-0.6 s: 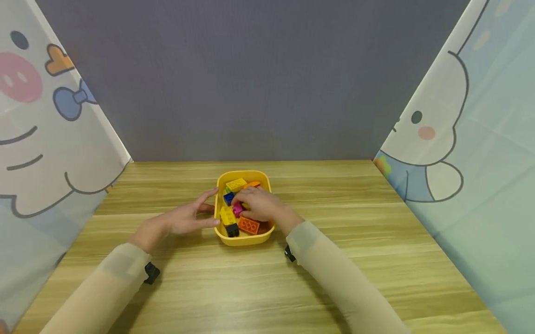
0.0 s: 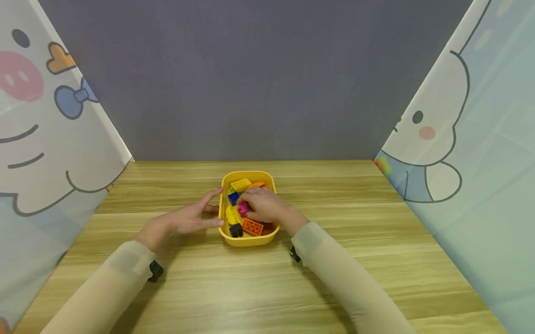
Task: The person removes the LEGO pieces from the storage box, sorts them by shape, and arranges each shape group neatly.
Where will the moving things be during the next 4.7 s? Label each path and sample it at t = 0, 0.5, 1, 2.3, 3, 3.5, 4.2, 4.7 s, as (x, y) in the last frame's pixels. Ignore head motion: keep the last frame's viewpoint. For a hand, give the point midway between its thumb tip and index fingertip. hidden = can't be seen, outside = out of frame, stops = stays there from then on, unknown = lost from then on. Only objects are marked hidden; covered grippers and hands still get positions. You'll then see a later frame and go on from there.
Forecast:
pink square brick: (243, 210) (243, 210) (242, 206) (296, 187) (288, 192) stops
right hand: (238, 212) (239, 212) (239, 210) (294, 190) (286, 193) (284, 197) (285, 197) (290, 192)

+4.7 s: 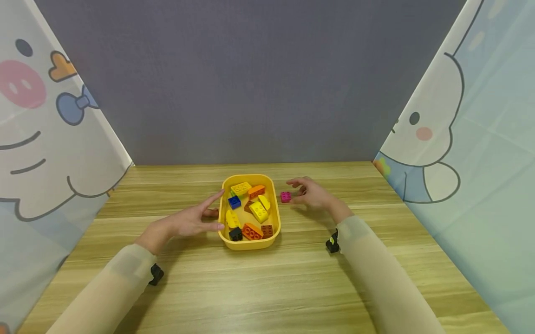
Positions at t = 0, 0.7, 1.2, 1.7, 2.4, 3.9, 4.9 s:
black square brick: (235, 234) (235, 234) (235, 234) (235, 234) (238, 235) (238, 219) (275, 189)
right hand: (288, 194) (269, 199) (236, 217) (232, 238) (233, 241) (232, 225) (270, 193)

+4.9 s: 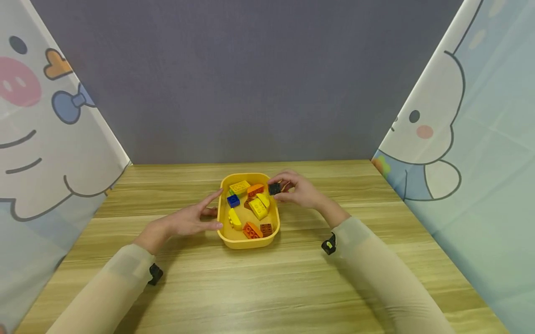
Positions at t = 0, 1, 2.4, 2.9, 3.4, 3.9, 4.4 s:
black square brick: (274, 188) (299, 192) stops
right hand: (269, 192) (298, 194) (299, 195) (297, 183) (262, 187) (235, 197) (230, 205)

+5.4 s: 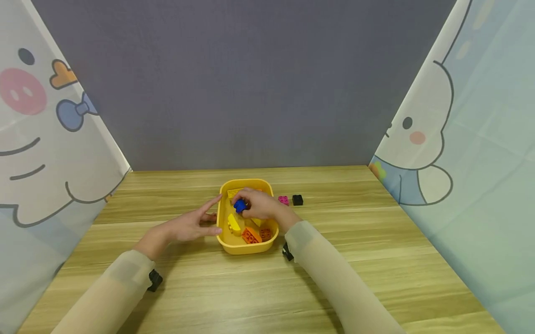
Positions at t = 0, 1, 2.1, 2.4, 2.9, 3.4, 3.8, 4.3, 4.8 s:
blue square brick: (240, 206) (240, 201) (296, 182) (309, 186) (313, 195) stops
right hand: (233, 212) (233, 207) (293, 183) (307, 188) (312, 198) (310, 200) (310, 201) (311, 200) (305, 189)

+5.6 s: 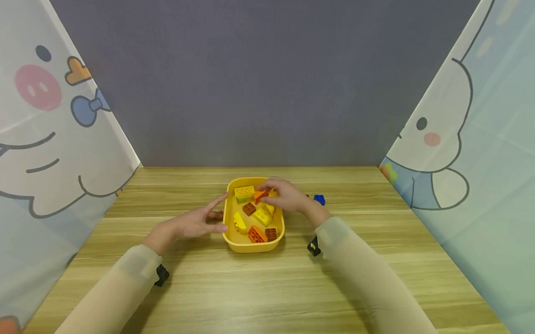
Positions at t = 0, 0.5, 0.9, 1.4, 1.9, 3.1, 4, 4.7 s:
brown square brick: (249, 209) (249, 209) (249, 209) (248, 209) (249, 211) (249, 203) (252, 195) (311, 187)
right hand: (257, 197) (245, 205) (245, 208) (245, 207) (245, 215) (245, 209) (249, 199) (310, 190)

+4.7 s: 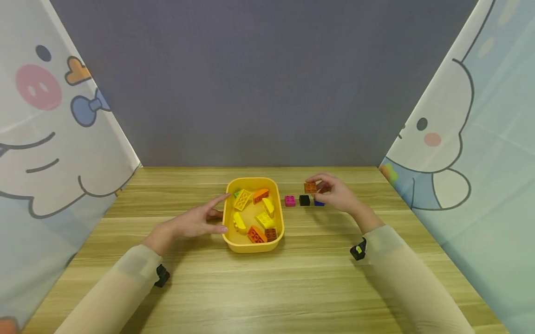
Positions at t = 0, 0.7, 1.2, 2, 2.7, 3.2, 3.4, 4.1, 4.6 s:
brown square brick: (310, 187) (334, 193) (335, 199) stops
right hand: (310, 190) (336, 196) (338, 201) (337, 201) (337, 200) (329, 188) (315, 186) (246, 192) (239, 203)

